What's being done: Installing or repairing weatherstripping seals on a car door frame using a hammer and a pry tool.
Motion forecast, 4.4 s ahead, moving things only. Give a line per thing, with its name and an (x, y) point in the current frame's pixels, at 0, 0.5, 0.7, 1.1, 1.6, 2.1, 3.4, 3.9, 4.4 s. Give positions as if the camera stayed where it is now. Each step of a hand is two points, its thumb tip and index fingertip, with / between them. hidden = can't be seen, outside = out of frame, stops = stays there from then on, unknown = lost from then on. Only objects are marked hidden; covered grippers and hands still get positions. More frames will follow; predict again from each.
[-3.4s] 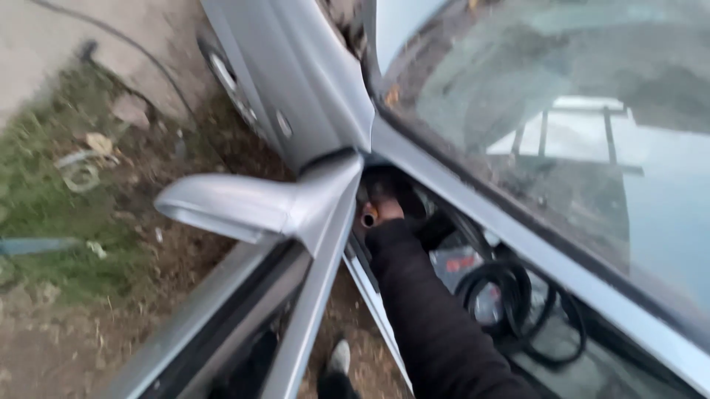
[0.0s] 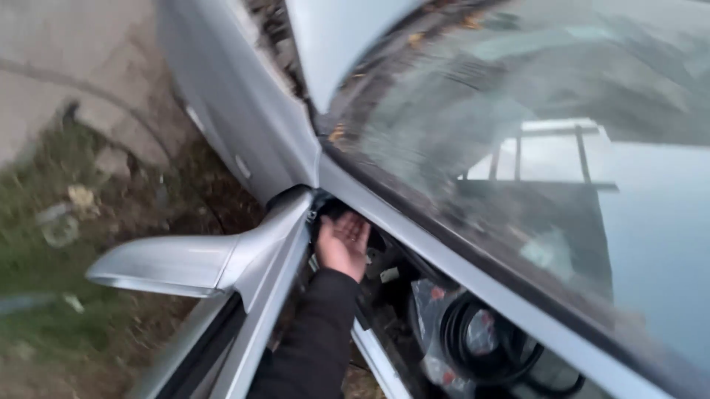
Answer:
hammer with yellow-orange handle: hidden hidden hidden outside outside outside (410, 309) (412, 302) (403, 298)
black rubber weatherstrip seal: (457, 297) (442, 281) (433, 267) (468, 282) (486, 305) (487, 310) (497, 319) (502, 320) (504, 321)
left hand: (323, 218)/(353, 212) (319, 211)/(349, 208) (339, 229)/(360, 223) (446, 292)/(444, 273) (456, 288)/(467, 295) (472, 312)/(473, 311) (506, 311)/(503, 315) (513, 326)/(498, 320) (516, 322)/(496, 317)

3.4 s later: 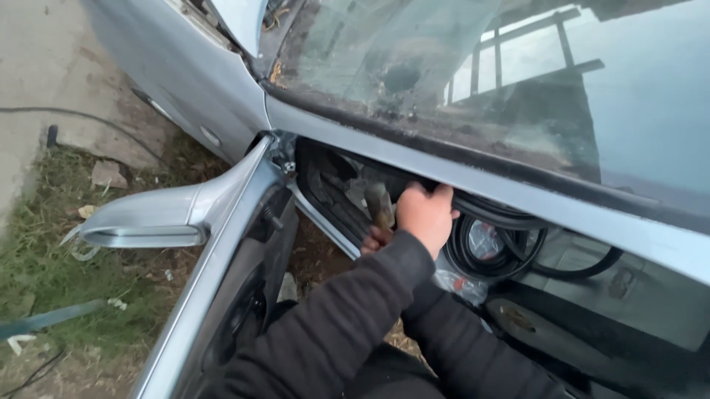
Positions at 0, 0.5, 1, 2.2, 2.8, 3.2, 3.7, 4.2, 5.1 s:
hammer with yellow-orange handle: (382, 218) (383, 213) (371, 209) (332, 206) (327, 199) (332, 209) (328, 194) (328, 191) (372, 208)
left hand: (447, 177)/(449, 184) (455, 188)/(444, 189) (459, 185)/(444, 189) (458, 185)/(443, 185) (457, 191)/(452, 190) stops
right hand: (378, 246)/(377, 256) (373, 227)/(376, 239) (361, 201)/(368, 215) (319, 186)/(331, 198) (316, 179)/(323, 190) (325, 175)/(337, 193) (316, 168)/(327, 180) (313, 171)/(324, 183) (363, 209)/(375, 222)

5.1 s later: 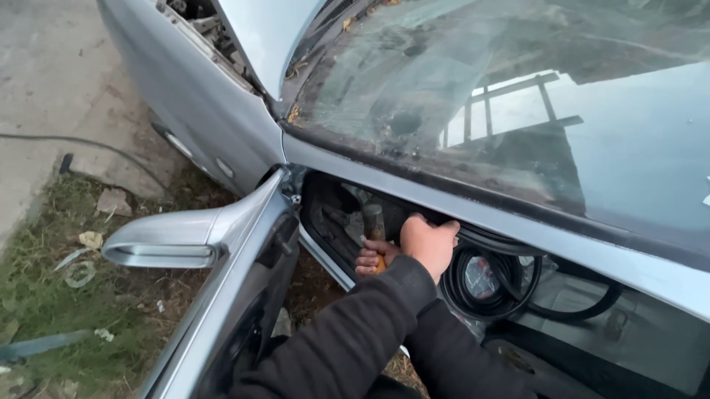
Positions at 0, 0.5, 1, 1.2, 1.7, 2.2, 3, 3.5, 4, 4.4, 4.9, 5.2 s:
hammer with yellow-orange handle: (376, 238) (377, 239) (379, 249) (384, 249) (394, 252) (425, 333) (368, 294) (385, 263) (391, 283) (411, 284) (394, 259) (368, 249)
black rubber weatherstrip seal: (479, 237) (481, 237) (489, 246) (488, 242) (509, 256) (545, 275) (547, 267) (561, 277) (555, 281) (562, 286) stops
left hand: (457, 222)/(452, 222) (452, 222)/(450, 224) (452, 222)/(450, 217) (454, 218)/(455, 218) (495, 254)/(493, 239) (445, 329)/(444, 336) (383, 315)/(380, 298) (395, 273)/(392, 268) (398, 296)/(393, 295) (414, 302)/(411, 301) (399, 274)/(397, 269) (376, 253)/(374, 250)
right hand: (368, 239)/(379, 251) (365, 244)/(373, 258) (363, 237)/(370, 249) (372, 240)/(377, 254) (383, 242)/(390, 255) (417, 354)/(414, 325) (552, 287)/(581, 265) (572, 289)/(608, 279) (559, 298)/(594, 281) (561, 302)/(587, 282) (557, 302)/(584, 286) (557, 303)/(581, 285)

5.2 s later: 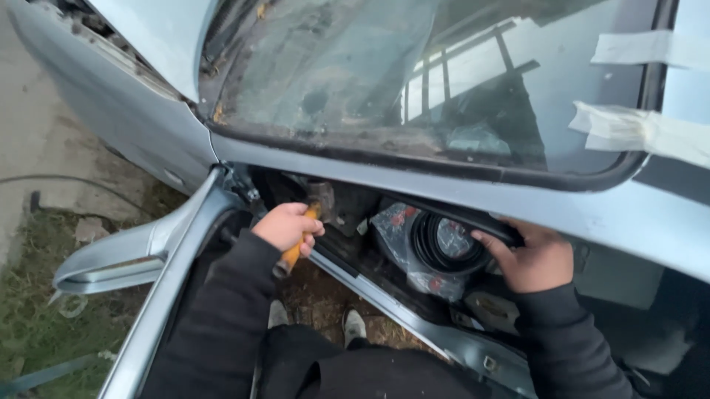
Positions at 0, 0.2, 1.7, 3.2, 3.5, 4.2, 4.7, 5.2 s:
hammer with yellow-orange handle: (309, 219) (299, 229) (362, 238) (402, 283) (391, 280) (379, 277) (377, 257) (386, 253)
black rubber weatherstrip seal: (479, 222) (478, 219) (485, 223) (597, 254) (579, 250) (542, 250) (557, 256) (559, 247)
left hand: (318, 222)/(317, 219) (311, 234)/(311, 235) (367, 252)/(364, 215) (410, 301)/(405, 271) (400, 298)/(394, 267) (388, 292)/(378, 262) (388, 273)/(381, 243) (396, 271)/(392, 241)
right hand: (478, 236)/(499, 215) (479, 231)/(500, 213) (481, 237)/(497, 224) (580, 250)/(568, 233) (573, 242)/(552, 231) (565, 257)/(558, 240) (584, 260)/(570, 236) (582, 253)/(568, 233)

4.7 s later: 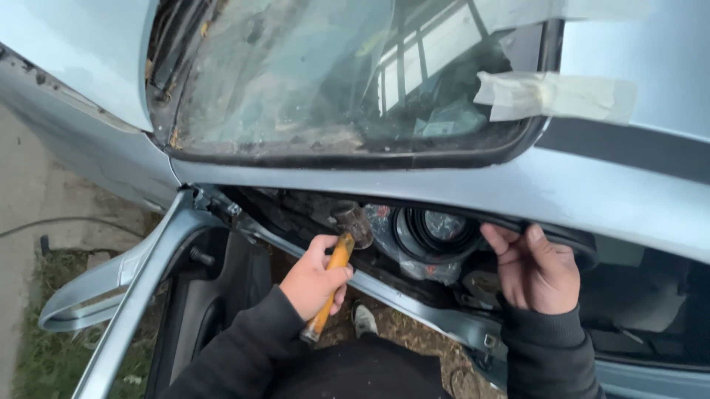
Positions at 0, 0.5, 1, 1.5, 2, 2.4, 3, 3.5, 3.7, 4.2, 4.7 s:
hammer with yellow-orange handle: (339, 255) (344, 251) (357, 277) (351, 267) (337, 252) (323, 256) (351, 240) (372, 270) (377, 279) (369, 279) (372, 270)
black rubber weatherstrip seal: (515, 225) (516, 216) (508, 213) (511, 221) (512, 222) (511, 223) (505, 212) (518, 222) (515, 220) stops
left hand: (350, 270)/(344, 240) (353, 267)/(350, 237) (362, 295)/(358, 262) (361, 282)/(354, 249) (348, 260)/(335, 228) (332, 268)/(322, 238) (361, 257)/(349, 226) (384, 285)/(375, 248) (387, 299)/(380, 264) (379, 296)/(370, 261) (385, 279)/(377, 244)
right hand: (538, 226)/(524, 202) (537, 219)/(522, 200) (530, 216)/(516, 200) (535, 221)/(514, 205) (532, 224)/(514, 203) (532, 222)/(511, 210) (527, 224)/(509, 211) (534, 222)/(522, 204) (529, 221)/(515, 205) stops

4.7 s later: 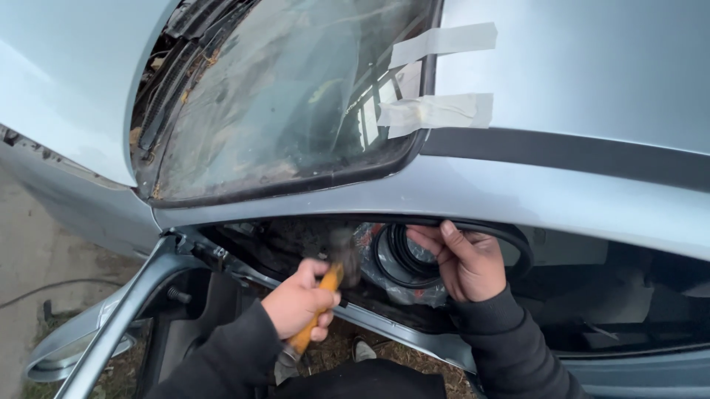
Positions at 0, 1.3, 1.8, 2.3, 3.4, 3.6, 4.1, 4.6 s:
hammer with yellow-orange handle: (327, 285) (305, 268) (315, 276) (351, 286) (364, 283) (355, 287) (343, 288) (353, 280)
black rubber weatherstrip seal: (437, 222) (430, 221) (430, 224) (433, 225) (461, 217) (457, 220) (438, 237) (462, 234)
left hand: (336, 292)/(333, 262) (312, 283)/(309, 253) (318, 290)/(317, 264) (361, 300)/(354, 268) (374, 309)/(370, 276) (364, 309)/(361, 279) (347, 304)/(349, 274) (351, 297)/(362, 271)
right hand: (451, 221)/(436, 210) (441, 225)/(434, 221) (441, 227)/(434, 217) (437, 225)/(429, 222) (435, 226)/(432, 211) (433, 219)/(429, 211) (428, 232)/(425, 213) (438, 228)/(434, 214)

